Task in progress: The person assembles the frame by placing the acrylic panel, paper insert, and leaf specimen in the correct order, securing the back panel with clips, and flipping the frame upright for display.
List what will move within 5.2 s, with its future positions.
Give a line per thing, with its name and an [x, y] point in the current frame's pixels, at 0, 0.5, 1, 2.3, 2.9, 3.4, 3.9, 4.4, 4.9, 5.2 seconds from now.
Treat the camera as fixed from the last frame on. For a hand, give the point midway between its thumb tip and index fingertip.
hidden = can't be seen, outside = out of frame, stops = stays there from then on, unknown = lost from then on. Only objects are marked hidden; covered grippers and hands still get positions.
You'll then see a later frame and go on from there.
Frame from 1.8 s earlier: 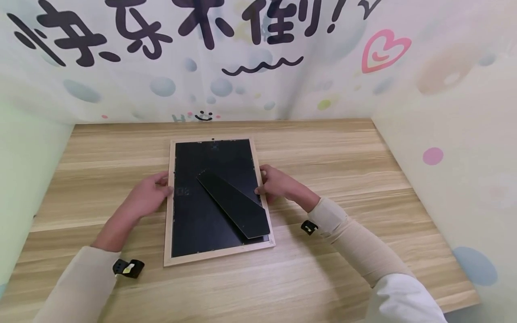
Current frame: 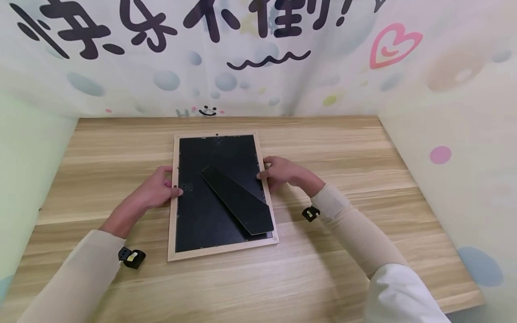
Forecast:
left hand: [178, 179] [178, 178] [187, 179] [187, 181] [178, 169] stops
right hand: [257, 172] [258, 156] [257, 156] [257, 161] [257, 159] [257, 159] [257, 158] [257, 158] stops

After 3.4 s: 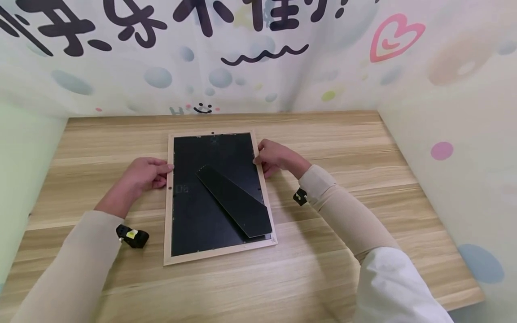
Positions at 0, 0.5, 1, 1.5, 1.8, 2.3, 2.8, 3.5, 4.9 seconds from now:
left hand: [172, 166] [173, 165] [174, 169] [174, 168] [173, 166] [175, 170] [210, 227] [214, 233] [216, 228]
right hand: [254, 158] [254, 157] [254, 156] [251, 157] [249, 156] [247, 160] [250, 157] [250, 157] [251, 147]

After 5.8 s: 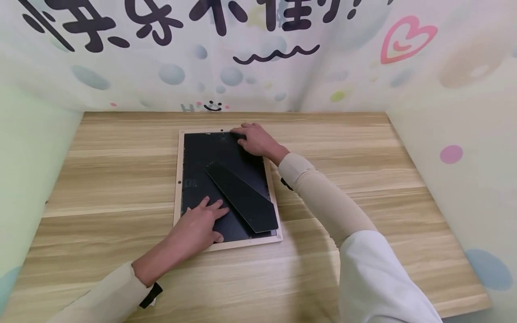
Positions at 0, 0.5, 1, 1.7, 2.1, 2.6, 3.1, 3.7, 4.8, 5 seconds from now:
right hand: [234, 135] [232, 134] [232, 132] [232, 132] [232, 132] [234, 133] [234, 132] [252, 116] [268, 150] [269, 156]

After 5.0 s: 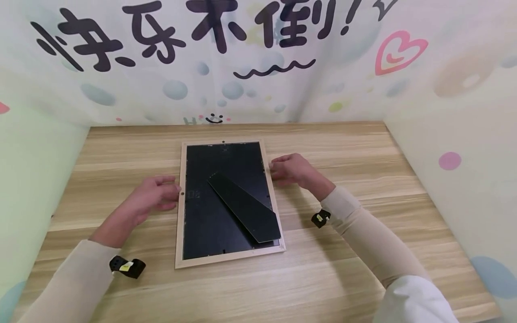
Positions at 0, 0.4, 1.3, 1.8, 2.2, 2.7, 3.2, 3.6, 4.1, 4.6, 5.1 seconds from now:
wooden picture frame with black back and stand: [229, 199] [228, 200] [229, 198] [228, 191] [228, 186] [227, 179] [228, 171] [229, 163] [227, 154] [227, 144] [229, 138]
left hand: [178, 182] [181, 185] [178, 184] [178, 180] [177, 177] [173, 172] [174, 168] [173, 163] [170, 155] [169, 148] [170, 143]
right hand: [269, 165] [269, 168] [268, 165] [270, 161] [271, 157] [273, 150] [277, 144] [279, 137] [282, 129] [284, 123] [286, 121]

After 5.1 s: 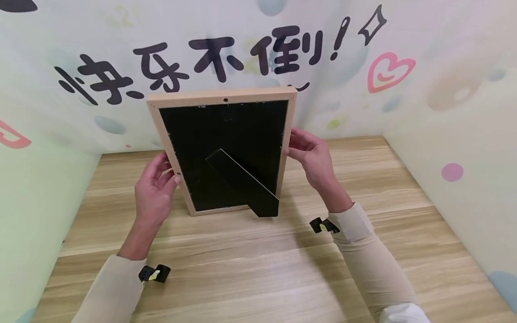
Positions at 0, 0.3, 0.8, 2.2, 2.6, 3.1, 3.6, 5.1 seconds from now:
wooden picture frame with black back and stand: [229, 158] [230, 154] [230, 155] [219, 158] [217, 158] [213, 155] [216, 155] [204, 160]
left hand: [175, 164] [175, 162] [175, 160] [211, 168] [211, 166] [205, 166] [205, 169] [190, 187]
right hand: [283, 140] [283, 141] [283, 143] [263, 174] [259, 180] [252, 189] [244, 199] [231, 205]

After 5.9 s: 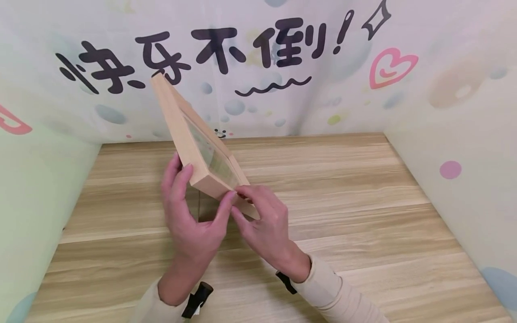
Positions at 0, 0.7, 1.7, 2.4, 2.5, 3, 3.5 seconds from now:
wooden picture frame with black back and stand: [206, 151] [205, 152] [208, 152] [207, 153] [207, 154] [212, 155] [215, 161]
left hand: [213, 179] [206, 180] [206, 179] [206, 179] [205, 178] [197, 179] [183, 181]
right hand: [232, 197] [229, 199] [215, 122] [201, 114] [201, 114] [212, 115] [226, 115]

